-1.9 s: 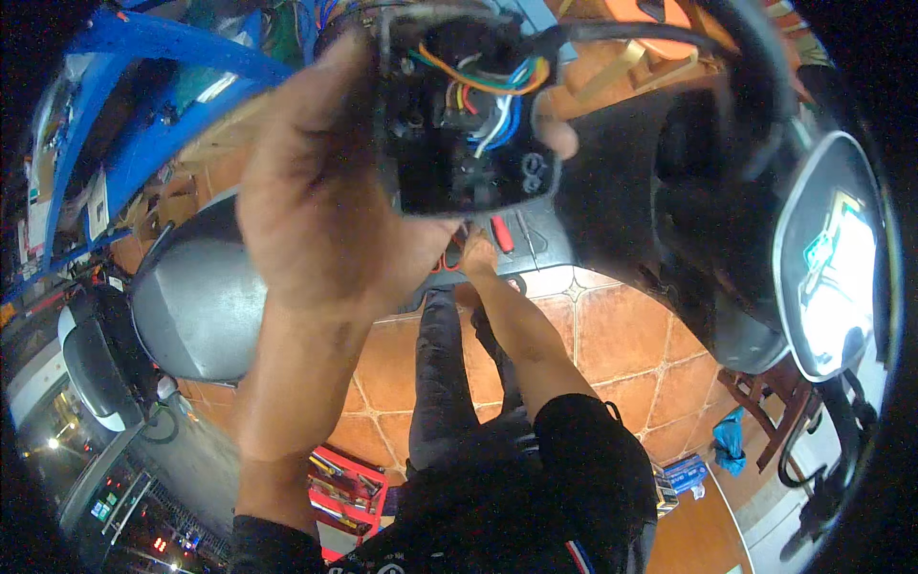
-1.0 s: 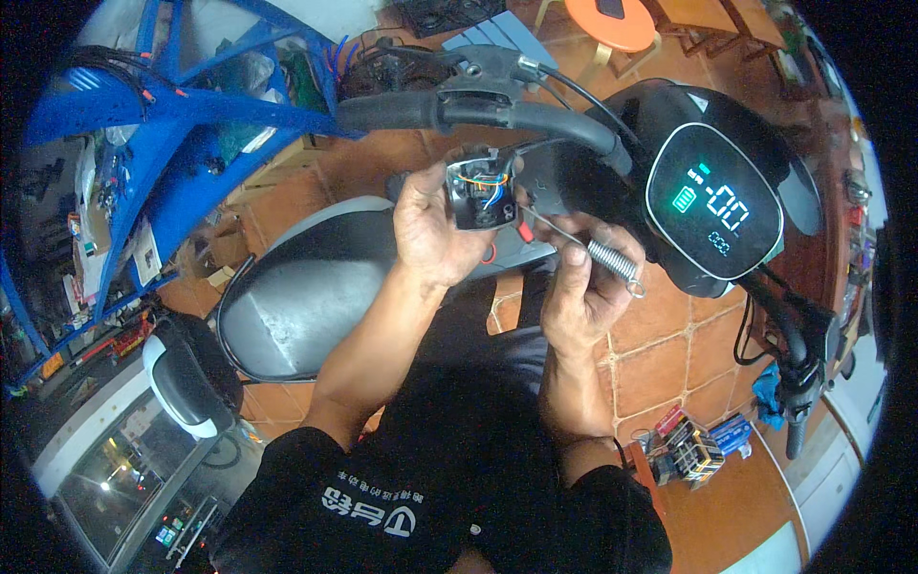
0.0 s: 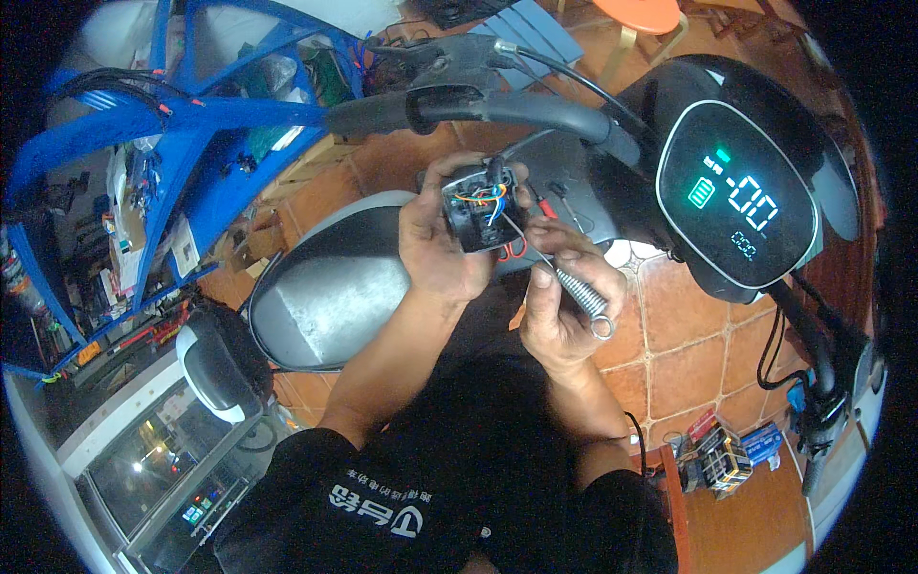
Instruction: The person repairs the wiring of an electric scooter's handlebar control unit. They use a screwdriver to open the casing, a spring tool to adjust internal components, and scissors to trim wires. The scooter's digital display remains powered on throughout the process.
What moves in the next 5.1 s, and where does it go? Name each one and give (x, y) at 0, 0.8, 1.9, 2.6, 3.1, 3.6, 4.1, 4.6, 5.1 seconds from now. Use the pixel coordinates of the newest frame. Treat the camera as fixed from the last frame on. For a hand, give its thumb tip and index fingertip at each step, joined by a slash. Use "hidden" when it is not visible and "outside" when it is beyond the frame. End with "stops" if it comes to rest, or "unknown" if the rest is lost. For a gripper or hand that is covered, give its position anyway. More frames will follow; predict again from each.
metal spring tool: (568, 281) (552, 272) (523, 281) (527, 265) (568, 245) (562, 267) (563, 249) (559, 244) (564, 252)
left hand: (410, 192)/(478, 155) (417, 182)/(474, 156) (414, 183)/(466, 159) (413, 177)/(469, 155) (419, 182)/(472, 164) (424, 180)/(471, 167) (424, 187)/(471, 168) (433, 180)/(477, 168) (421, 187)/(475, 166)
right hand: (533, 264)/(564, 253) (515, 243)/(538, 235) (502, 240)/(516, 239) (507, 230)/(521, 224) (533, 238)/(562, 222) (526, 258)/(554, 241) (530, 244)/(551, 226) (523, 247)/(536, 228) (526, 251)/(548, 230)

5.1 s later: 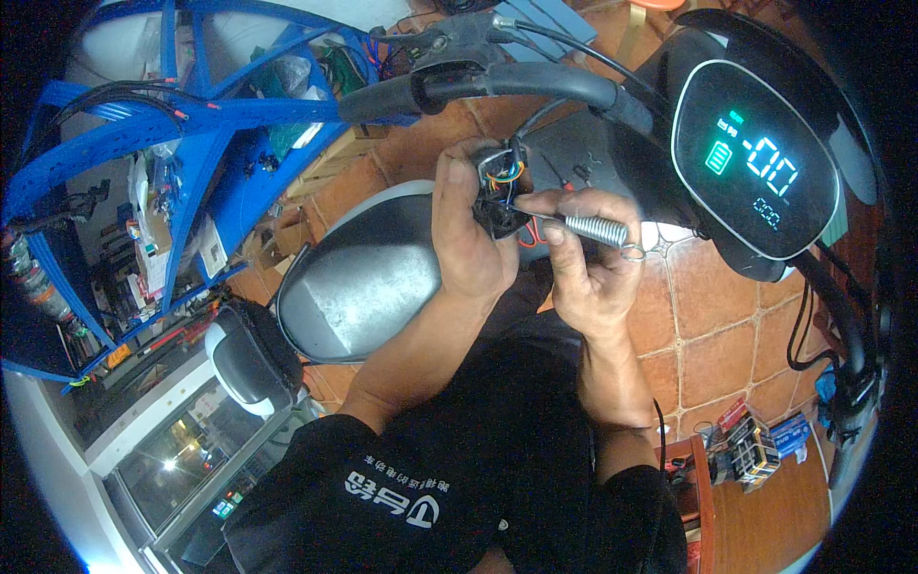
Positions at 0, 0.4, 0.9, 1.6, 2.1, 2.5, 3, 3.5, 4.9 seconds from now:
black handlebar switch control unit: (501, 191) (502, 192) (501, 190) (490, 193) (532, 168) (590, 122) (557, 168) (557, 204) (499, 162)
metal spring tool: (582, 225) (574, 243) (562, 264) (573, 240) (702, 213) (678, 103) (695, 155) (681, 243) hidden
left hand: (435, 167)/(488, 144) (434, 168)/(490, 150) (433, 162)/(499, 155) (426, 177)/(485, 148) (576, 207)/(495, 125) (635, 171)/(575, 96) (601, 216)/(552, 112) (572, 251)/(545, 150) (446, 160)/(497, 106)
right hand: (542, 225)/(564, 203) (529, 234)/(544, 212) (515, 238)/(544, 228) (531, 229)/(558, 214) (680, 203)/(700, 182) (698, 112)/(683, 69) (673, 162)/(681, 118) (667, 249)/(682, 213) (576, 242)/(582, 235)

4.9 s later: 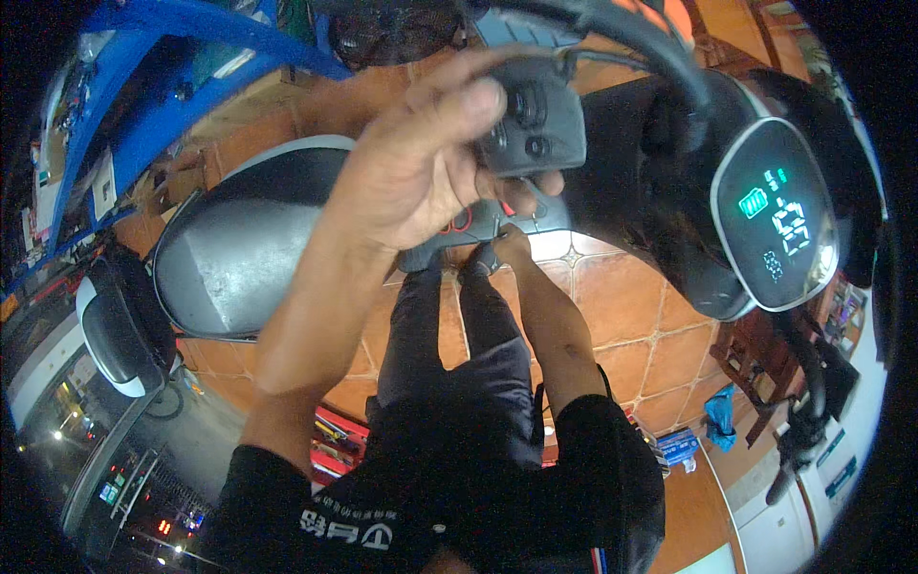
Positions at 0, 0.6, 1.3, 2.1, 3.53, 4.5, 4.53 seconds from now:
black handlebar switch control unit: (531, 118) (542, 118) (590, 153) (655, 178) (763, 61) (636, 169) (637, 170)
black-handled flat screwdriver: hidden hidden (671, 392) (670, 374) hidden (701, 322) (699, 322)
left hand: (479, 84)/(539, 54) (474, 55)/(540, 65) (548, 92)/(600, 105) (624, 86)/(708, 134) (781, 79)/(784, 84) (633, 101)/(668, 126) (638, 106)/(670, 128)
right hand: (494, 238)/(501, 232) (531, 195)/(541, 190) (674, 446)/(688, 423) (664, 441)/(692, 395) unknown

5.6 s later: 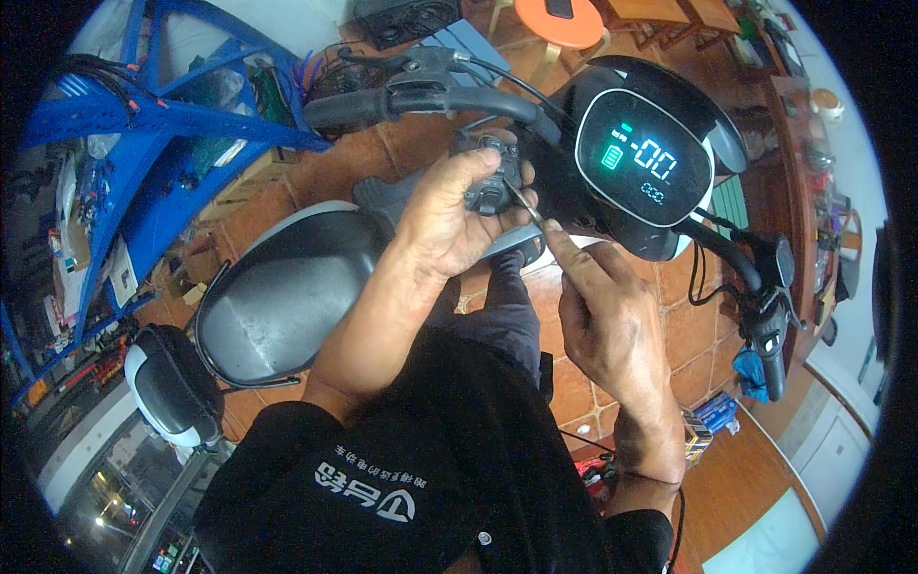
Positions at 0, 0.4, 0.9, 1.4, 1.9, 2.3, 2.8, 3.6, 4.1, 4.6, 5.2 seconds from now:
black handlebar switch control unit: (491, 172) (492, 175) (492, 176) (485, 173) (486, 172) (487, 173) (485, 172) (481, 170) (478, 164) (460, 165) (452, 168)
black-handled flat screwdriver: (542, 225) (552, 223) (553, 219) (543, 219) (542, 226) (537, 219) (533, 218) (534, 232) (517, 217) (533, 210) (518, 201)
left hand: (488, 153)/(509, 139) (483, 151)/(515, 141) (486, 157)/(516, 141) (480, 156)/(507, 139) (477, 153)/(508, 138) (479, 154)/(506, 137) (479, 156)/(505, 137) (477, 152)/(502, 134) (451, 147)/(492, 129) (412, 144)/(471, 138) (417, 135)/(470, 141)
right hand: (574, 290)/(554, 227) (608, 283)/(574, 230) (610, 279)/(574, 229) (587, 271)/(551, 223) (567, 270)/(543, 220) (566, 270)/(541, 222) (561, 273)/(537, 219) (548, 265)/(528, 220) (546, 275)/(530, 221) (567, 258)/(546, 217) (579, 241)/(541, 209)

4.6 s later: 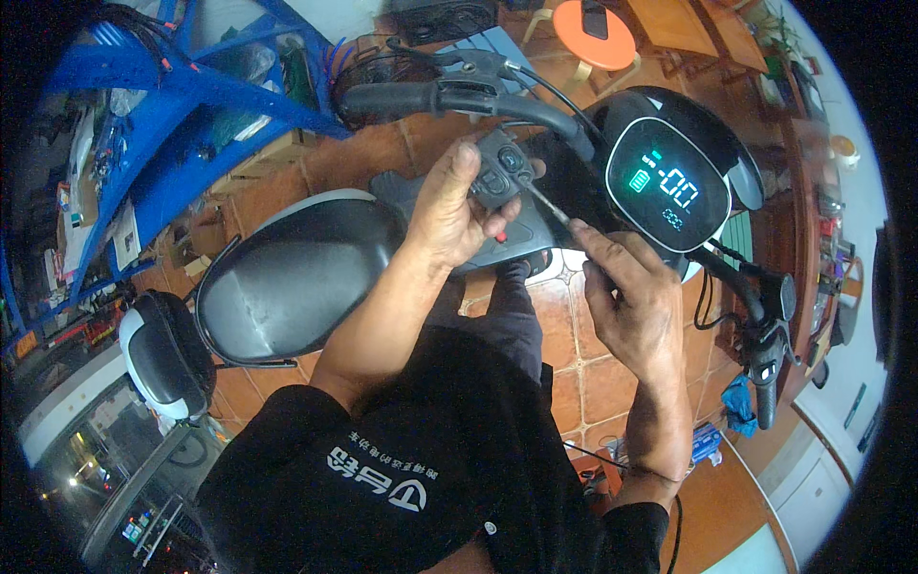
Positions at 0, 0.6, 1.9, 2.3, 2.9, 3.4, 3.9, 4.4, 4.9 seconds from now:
black handlebar switch control unit: (499, 168) (492, 171) (491, 179) (478, 177) (475, 177) (480, 178) (488, 171) (497, 164) (507, 153)
black-handled flat screwdriver: (565, 221) (554, 211) (557, 192) (543, 199) (535, 188) (546, 200) (571, 172) (574, 239) (318, 286)
left hand: (458, 141)/(511, 144) (464, 133)/(511, 147) (486, 154)/(505, 162) (493, 150)/(498, 147) (484, 150)/(494, 163) (472, 138)/(492, 172) (468, 134)/(503, 153) (465, 132)/(508, 141) (492, 107)/(527, 127)
right hand: (590, 271)/(577, 229) (605, 256)/(575, 221) (600, 209)/(580, 197) (583, 248)/(580, 226) (587, 220)/(557, 197) (574, 216)/(544, 196) (537, 210)/(550, 185) (542, 239)/(550, 227) (325, 290)/(328, 277)

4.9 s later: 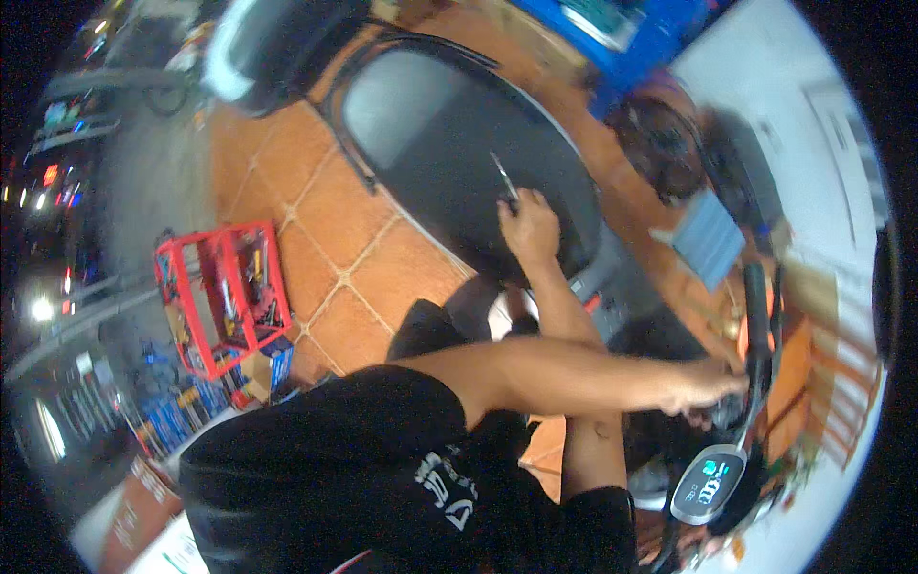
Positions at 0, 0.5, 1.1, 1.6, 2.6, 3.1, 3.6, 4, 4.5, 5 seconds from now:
black handlebar switch control unit: (721, 403) (725, 412) (713, 399) (715, 384) (710, 378) (710, 383) (711, 378) (709, 387) stops
black-handled flat screwdriver: (512, 192) (596, 384) (703, 445) (726, 432) (719, 407) (718, 405) (723, 409) (720, 407) (725, 414) (724, 416)
left hand: (753, 393)/(740, 415) (744, 405)/(741, 411) (724, 373)/(726, 388) (721, 358)/(727, 394) (717, 349)/(717, 385) (719, 366)/(715, 376) (722, 352)/(717, 370) (719, 380)/(715, 378) (727, 377)/(720, 378) (726, 377)/(720, 371)
right hand: (512, 204)/(526, 201) (585, 389)/(593, 378) (685, 431)/(699, 424) (715, 417)/(725, 409) (708, 390)/(703, 386) (703, 390)/(701, 387) (713, 394)/(708, 389) (703, 390)/(700, 390) (712, 395)/(707, 397) (711, 395)/(705, 396)

